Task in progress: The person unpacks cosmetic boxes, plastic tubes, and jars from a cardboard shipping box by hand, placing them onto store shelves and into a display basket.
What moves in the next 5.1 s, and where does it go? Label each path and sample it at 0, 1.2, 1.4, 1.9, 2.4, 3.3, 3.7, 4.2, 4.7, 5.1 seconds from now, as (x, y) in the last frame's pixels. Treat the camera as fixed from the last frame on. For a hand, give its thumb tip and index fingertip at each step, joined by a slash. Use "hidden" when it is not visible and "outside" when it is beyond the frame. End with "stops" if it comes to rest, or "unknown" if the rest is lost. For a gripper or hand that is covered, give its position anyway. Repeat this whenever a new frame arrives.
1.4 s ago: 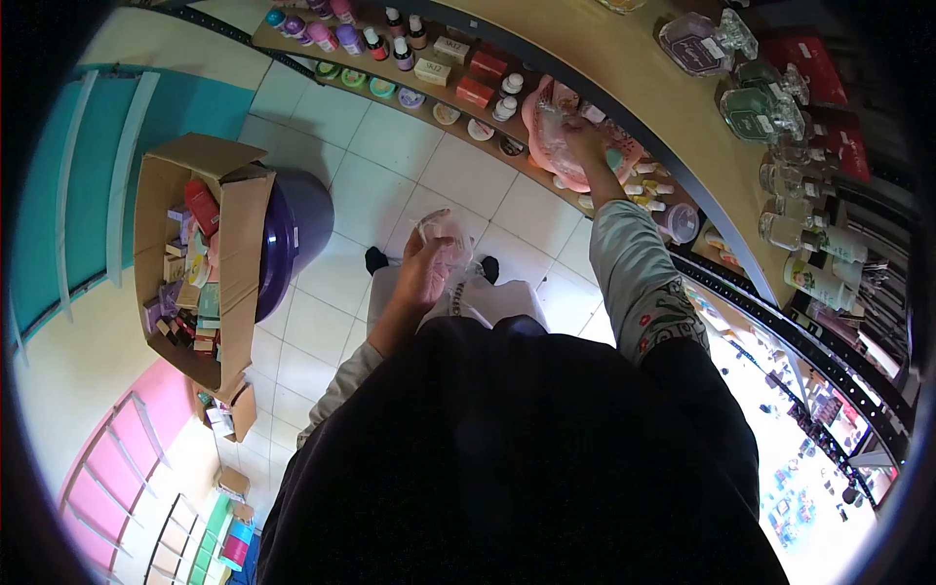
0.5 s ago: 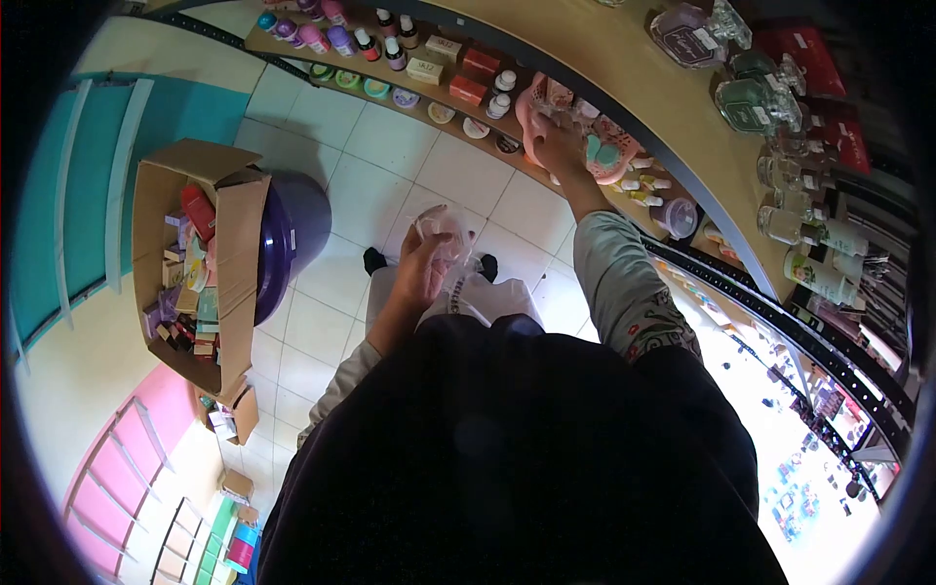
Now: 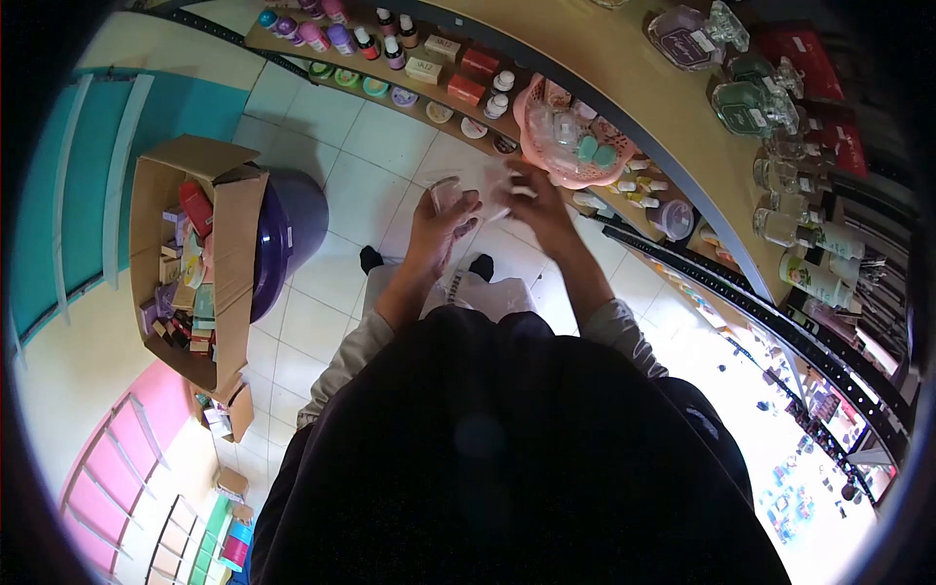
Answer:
teal and white cosmetic box: hidden hidden hidden hidden hidden (170, 260) (177, 254) (168, 259) (143, 332) (135, 343)
clear plastic cosmetic pack: (465, 202) (520, 196) (597, 152) (589, 129) stops
left hand: (467, 197)/(459, 181) (483, 210)/(471, 193) (467, 213)/(457, 201) (462, 225)/(453, 213) (429, 227)/(423, 216) (175, 282)/(168, 282) (190, 250)/(179, 246) (180, 261)/(174, 252) (157, 333)/(149, 326) (148, 347)/(141, 339)
right hand: (505, 192)/(510, 166) (517, 200)/(524, 181) (591, 158)/(601, 150) (586, 130)/(598, 119) (594, 127)/(605, 124) (181, 231)/(174, 224) (219, 267)/(218, 268) (243, 249)/(249, 245) (242, 242)/(248, 230) (172, 252)/(178, 246)

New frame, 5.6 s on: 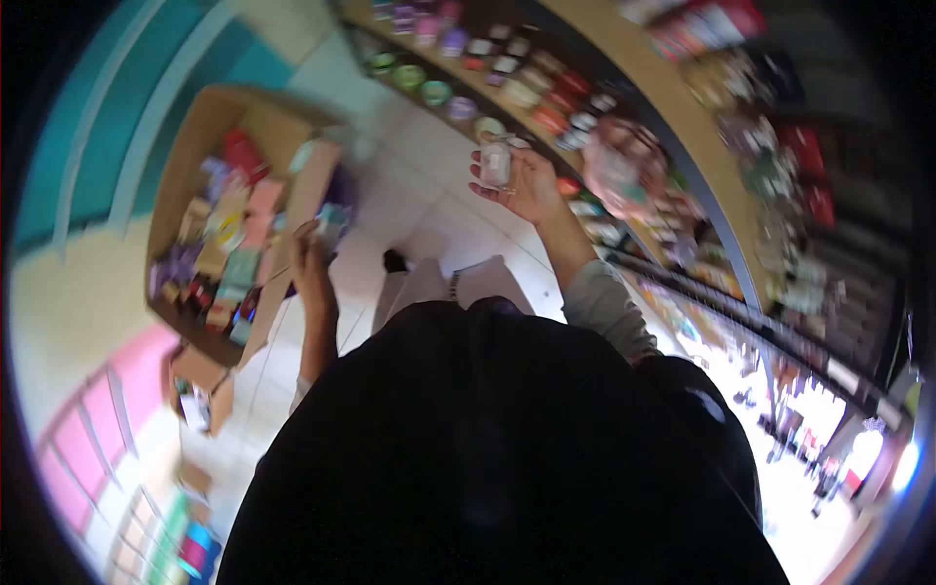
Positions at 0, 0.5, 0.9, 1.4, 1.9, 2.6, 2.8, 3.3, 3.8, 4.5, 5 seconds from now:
teal and white cosmetic box: (331, 227) (481, 229) (487, 242) (496, 236) (472, 236) (295, 269) (254, 291) (231, 288) (238, 236) (391, 219) (405, 211)
teal and white cosmetic box: (276, 182) (276, 182) (276, 182) (276, 182) (276, 182) (276, 182) (282, 175) (295, 160) (253, 153) (579, 50) (531, 5)
clear pinkish plastic cosmetic pack: (496, 162) (652, 186) (649, 174) (648, 179) hidden hidden hidden hidden hidden hidden hidden
left hand: (317, 240)/(318, 223) (466, 233)/(467, 221) (474, 247)/(475, 235) (485, 240)/(486, 228) (463, 243)/(460, 229) (290, 265)/(286, 244) (248, 285)/(245, 266) (226, 283)/(220, 272) (234, 233)/(231, 221) (391, 222)/(385, 210) (402, 212)/(396, 209)
right hand: (518, 149)/(491, 141) (649, 179)/(658, 175) (638, 167)/(662, 160) (637, 180)/(652, 172) (634, 181)/(649, 180) (301, 173)/(303, 163) (275, 183)/(276, 176) (302, 173)/(300, 168) (255, 157)/(258, 135) (588, 57)/(605, 48) (542, 4)/outside

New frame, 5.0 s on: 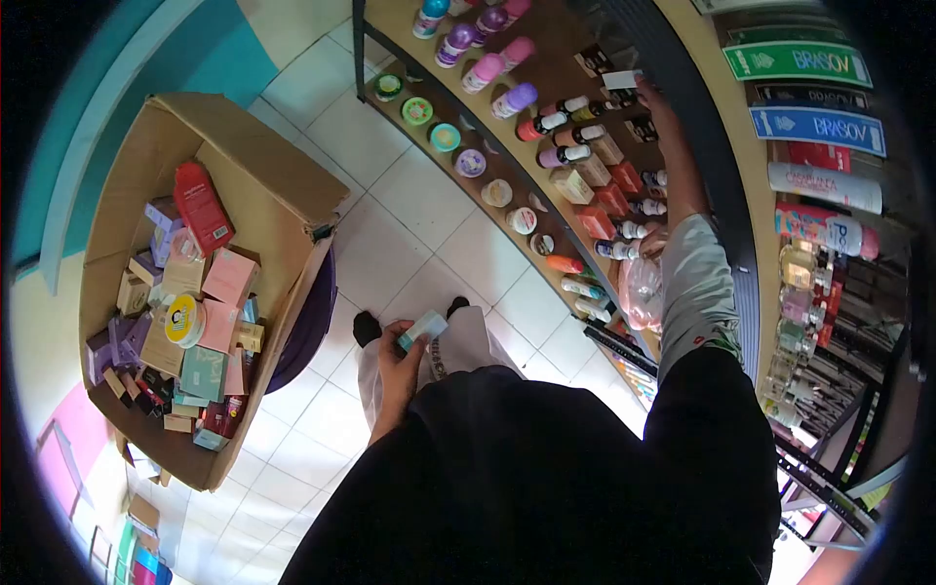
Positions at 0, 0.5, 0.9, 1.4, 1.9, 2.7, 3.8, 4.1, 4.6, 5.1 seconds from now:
teal and white cosmetic box: (423, 331) (419, 325) (418, 322) (449, 219) (593, 71) (563, 59) (563, 56) (555, 62) (529, 169) (487, 195)
teal and white cosmetic box: (623, 80) (552, 60) (547, 65) stops
left hand: (423, 338)/(412, 328) (422, 330)/(410, 320) (419, 327)/(408, 316) (444, 239)/(428, 215) (446, 288)/(421, 265) (424, 319)/(408, 303) (429, 328)/(411, 313) (430, 328)/(414, 313) (474, 231)/(462, 202) (468, 232)/(443, 193)
right hand: (634, 82)/(644, 75) (550, 60)/(562, 45) (545, 65)/(557, 49) (500, 165)/(486, 141) (590, 70)/(601, 57) (570, 55)/(579, 43) (588, 50)/(590, 35) (572, 58)/(571, 44) (516, 196)/(522, 165) (516, 210)/(515, 158)

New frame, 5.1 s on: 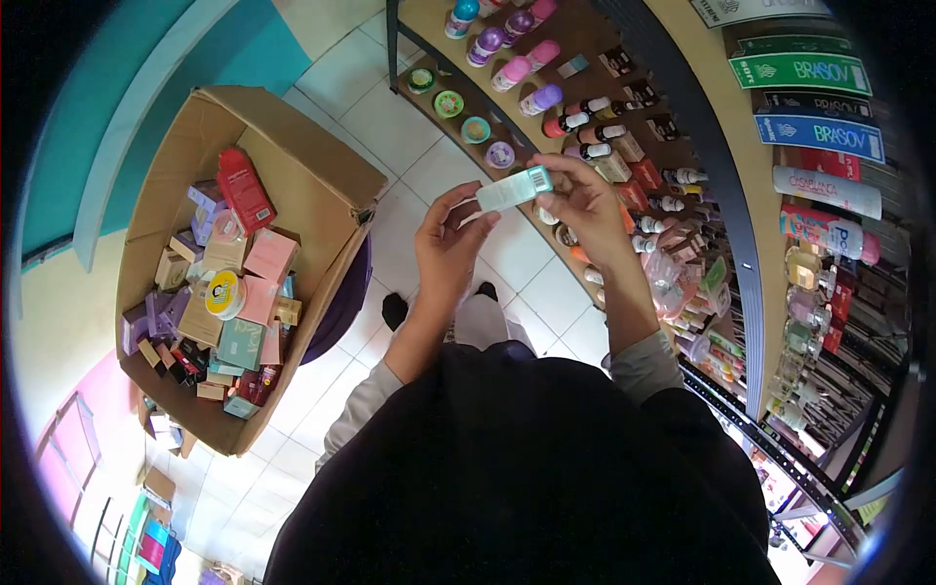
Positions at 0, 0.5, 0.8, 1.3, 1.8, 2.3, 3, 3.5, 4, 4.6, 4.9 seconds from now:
teal and white cosmetic box: (513, 189) (483, 209) (482, 181) (498, 157) (494, 152) (477, 182) (441, 200) (430, 213) stops
teal and white cosmetic box: (572, 66) (572, 66) (572, 66) (572, 66) (572, 66) (572, 66) (590, 63) (489, 192) (473, 189) stops
lavender-capped bottle: (541, 99) (541, 99) (541, 99) (541, 99) (541, 99) (541, 99) (541, 99) (541, 99) (541, 99) (540, 97) (582, 57)
left hand: (496, 221)/(475, 186) (494, 243)/(448, 179) (470, 201)/(435, 155) (474, 169)/(455, 133) (470, 162)/(453, 132) (482, 193)/(444, 148) (467, 200)/(446, 172) (468, 218)/(442, 198) (458, 219)/(431, 199) (456, 212)/(429, 199) (462, 212)/(436, 199)
right hand: (538, 203)/(538, 157) (514, 206)/(490, 178) (524, 181)/(504, 179) (556, 153)/(527, 155) (534, 158)/(517, 145) (554, 102)/(560, 72) (584, 90)/(592, 72) (477, 222)/(475, 182) (486, 200)/(476, 159) (548, 102)/(554, 79) (581, 57)/(587, 39)

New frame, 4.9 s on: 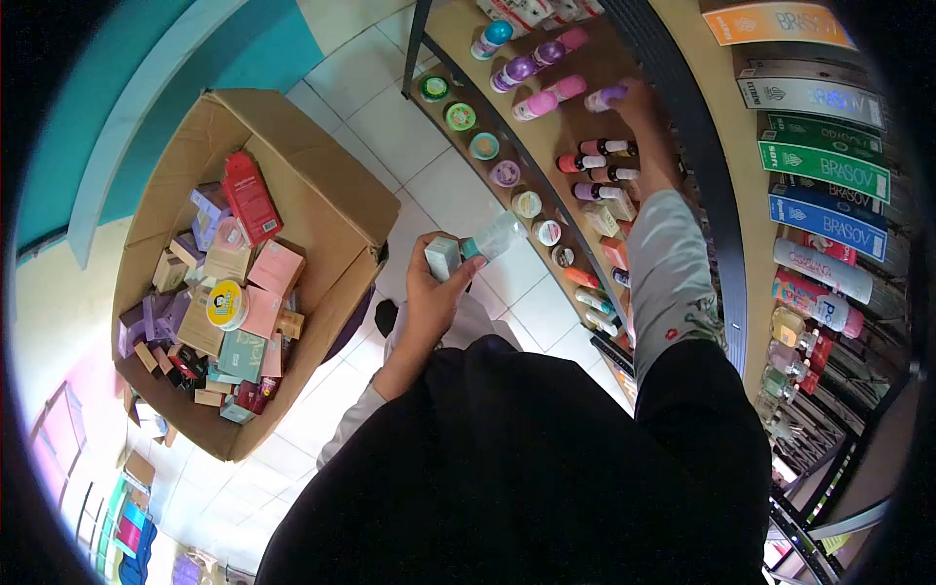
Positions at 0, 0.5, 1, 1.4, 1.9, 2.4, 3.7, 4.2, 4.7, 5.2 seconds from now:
teal and white cosmetic box: (443, 259) (454, 255) (457, 255) (458, 283) (446, 294) (433, 293) (456, 292) (444, 286) (447, 287) (456, 284)
teal and white cosmetic box: (493, 238) (502, 239) (505, 238) (510, 269) (497, 279) (481, 276) (505, 278) (491, 271) (493, 272) (501, 271)
lavender-capped bottle: (607, 97) (587, 74) stops
lilac bottle with white cap: (595, 192) (595, 192) (595, 192) (595, 192) (581, 166) (562, 130) stops
peach bottle with white cap: (611, 174) (611, 174) (611, 174) (611, 174) hidden hidden (633, 123) (582, 112) stops
amber bottle with dark cap: (636, 152) (636, 152) (636, 152) (636, 152) (636, 152) (636, 152) (636, 152) (636, 152) (636, 152) (634, 131)
left hand: (482, 260)/(456, 243) (490, 260)/(464, 242) (493, 257)/(470, 239) (494, 288)/(474, 271) (483, 300)/(461, 283) (467, 295)/(444, 279) (491, 295)/(470, 280) (477, 289)/(456, 274) (480, 291)/(458, 275) (489, 288)/(468, 274)
right hand: (606, 97)/(614, 77) (590, 73)/(597, 55) (611, 147)/(612, 138) (623, 207)/(633, 189) (598, 174)/(603, 159) (571, 130)/(574, 117) (639, 131)/(651, 121) (592, 111)/(597, 99) (634, 110)/(643, 98) (638, 135)/(648, 123)

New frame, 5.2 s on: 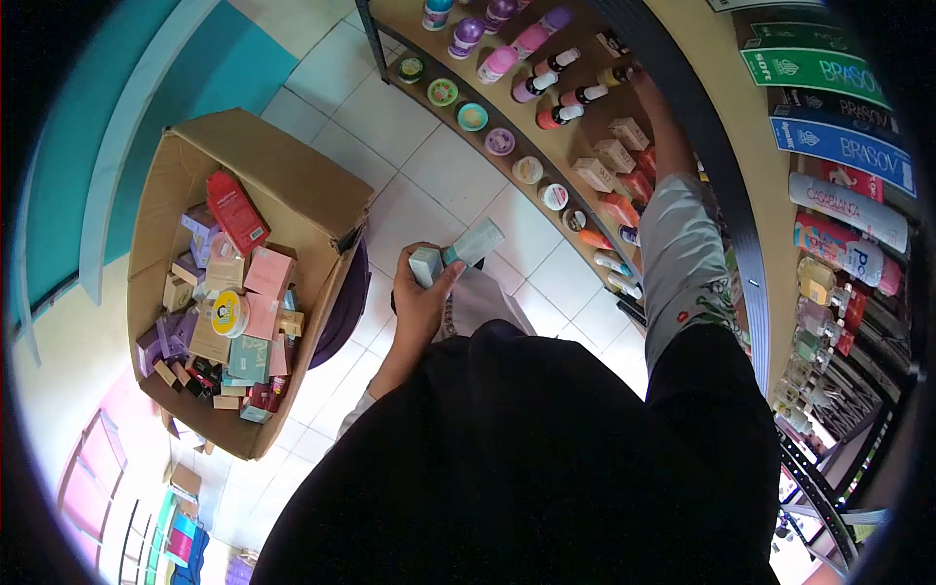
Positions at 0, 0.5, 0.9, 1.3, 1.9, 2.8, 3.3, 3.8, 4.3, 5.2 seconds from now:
teal and white cosmetic box: (426, 265) (424, 265) (432, 272) (441, 283) (435, 280) (446, 273) stops
teal and white cosmetic box: (472, 244) (470, 244) (481, 253) (491, 269) (484, 266) stops
amber bottle with dark cap: (616, 75) (585, 61) stops
cream cosmetic box: (594, 174) (594, 174) (594, 174) (587, 158) (575, 149) stops
beige cosmetic box: (614, 155) (614, 155) (614, 155) (614, 155) (614, 155) (594, 134) (591, 133) (591, 133) (589, 132) (604, 114)
tan cosmetic box: (629, 133) (629, 133) (629, 133) (629, 133) (629, 133) (629, 133) (617, 111) (617, 101) stops
left hand: (461, 264)/(438, 252) (459, 264)/(436, 252) (468, 273)/(447, 258) (477, 288)/(458, 272) (471, 286)/(450, 269) (482, 278)/(461, 263) stops
right hand: (623, 78)/(631, 64) (593, 53)/(602, 41) (619, 164)/(626, 152) (591, 167)/(596, 152) (630, 157)/(633, 140) (601, 139)/(602, 126) (621, 116)/(625, 103) (621, 106)/(631, 97) (597, 139)/(600, 121) (608, 126)/(620, 113)

